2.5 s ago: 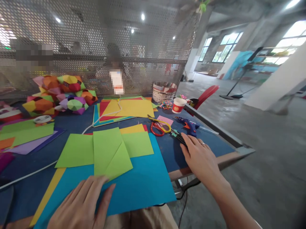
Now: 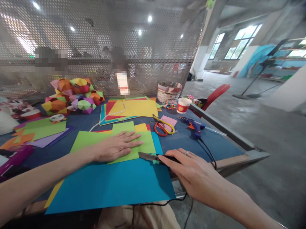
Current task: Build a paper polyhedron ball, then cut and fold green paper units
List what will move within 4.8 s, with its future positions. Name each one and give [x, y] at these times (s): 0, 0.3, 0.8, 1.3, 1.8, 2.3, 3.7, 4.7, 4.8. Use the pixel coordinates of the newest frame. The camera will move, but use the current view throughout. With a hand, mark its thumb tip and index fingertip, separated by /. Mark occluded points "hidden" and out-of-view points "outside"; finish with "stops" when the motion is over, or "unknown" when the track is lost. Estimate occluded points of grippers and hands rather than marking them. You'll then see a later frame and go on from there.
green and black utility knife: [161, 159] [160, 162] [159, 165] [153, 165] [149, 167] [144, 167] [136, 169] [130, 167] [131, 167]
right hand: [180, 167]/[159, 157] [173, 173]/[158, 161] [169, 173]/[156, 163] [163, 173]/[152, 164] [158, 175]/[148, 166] [153, 176]/[144, 166] [145, 176]/[136, 167] [140, 177]/[129, 167] [140, 176]/[129, 167]

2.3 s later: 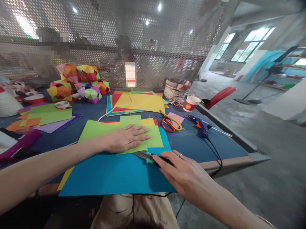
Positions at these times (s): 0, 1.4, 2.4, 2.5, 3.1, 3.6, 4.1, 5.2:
green and black utility knife: [156, 160] [148, 161] [143, 160] [143, 160] [176, 142] [188, 137] [188, 139] [196, 146]
folded green paper strip: [132, 134] [132, 134] [131, 134] [132, 134] [132, 133] [133, 133] [133, 134] [135, 142]
green paper triangle: hidden hidden hidden hidden hidden [128, 140] [117, 132] [110, 112]
left hand: [143, 145]/[150, 138] [142, 145]/[151, 138] [142, 145]/[151, 138] [142, 145]/[151, 138] [142, 145]/[151, 137] [139, 147]/[129, 140] [122, 136]/[117, 132] [114, 123]/[109, 114]
right hand: [165, 169]/[154, 159] [157, 168]/[146, 159] [151, 169]/[140, 159] [150, 168]/[139, 158] [181, 151]/[174, 139] [192, 142]/[190, 134] [181, 150]/[177, 138] [145, 158]/[139, 150]

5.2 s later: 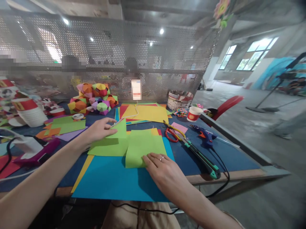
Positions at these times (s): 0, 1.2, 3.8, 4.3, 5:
folded green paper strip: [140, 151] [137, 158] [136, 150] [138, 149] [138, 151]
green paper triangle: [118, 123] [142, 126] stops
left hand: [121, 133]/[117, 125] [123, 167]/[141, 166] unknown
right hand: [149, 167]/[143, 158] [155, 180]/[146, 171] [154, 160]/[156, 156] [160, 160]/[163, 156] [169, 161]/[166, 159]

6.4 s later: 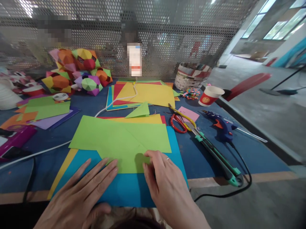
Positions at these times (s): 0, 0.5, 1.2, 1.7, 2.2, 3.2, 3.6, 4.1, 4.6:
folded green paper strip: [127, 153] [124, 152] [130, 155] [131, 154] [130, 155] [130, 157] [131, 160] [126, 163] [127, 172]
left hand: [111, 205]/[119, 172] [112, 207]/[118, 172] [111, 209]/[117, 172] [111, 209]/[117, 172] [114, 208]/[121, 172] [110, 196]/[113, 173] [120, 190]/[119, 169] stops
right hand: [147, 162]/[143, 158] [127, 166]/[138, 152] [160, 167]/[166, 156] [177, 166]/[176, 158] [164, 186]/[142, 176] [160, 183]/[144, 173] [154, 181]/[148, 166] [154, 192]/[141, 173] [157, 200]/[140, 192]

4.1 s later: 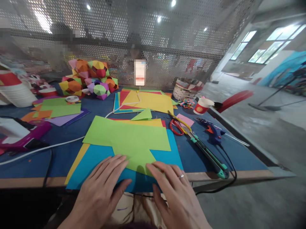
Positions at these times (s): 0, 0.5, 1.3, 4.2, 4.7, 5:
folded green paper strip: [134, 156] [136, 163] [134, 153] [134, 150] [132, 154] [135, 152]
right hand: [157, 182]/[146, 165] [161, 185]/[147, 177] [153, 165]/[147, 154] [144, 154]/[148, 147] [143, 153]/[145, 148] [146, 151]/[150, 142]

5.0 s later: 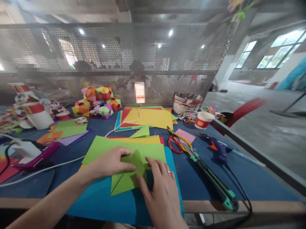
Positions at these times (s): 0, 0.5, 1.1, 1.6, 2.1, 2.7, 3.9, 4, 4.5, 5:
folded green paper strip: [128, 173] [128, 179] [127, 180] [128, 181] [135, 171] [130, 171] [132, 173] [132, 174] [130, 172] [128, 176]
left hand: [138, 169]/[135, 167] [142, 165]/[136, 169] [138, 169]/[132, 169] [142, 165]/[132, 170] [137, 162]/[140, 152] [131, 212]/[134, 193] [130, 216]/[135, 196] [131, 217]/[135, 196] [131, 217]/[135, 197] [119, 219]/[126, 201]
right hand: [139, 172]/[144, 162] [144, 176]/[145, 187] [147, 179]/[149, 188] [144, 178]/[147, 183] [147, 175]/[149, 182] [145, 175]/[148, 182] [157, 180]/[154, 175] [157, 179]/[154, 175] [136, 184]/[135, 189] [139, 184]/[141, 186]

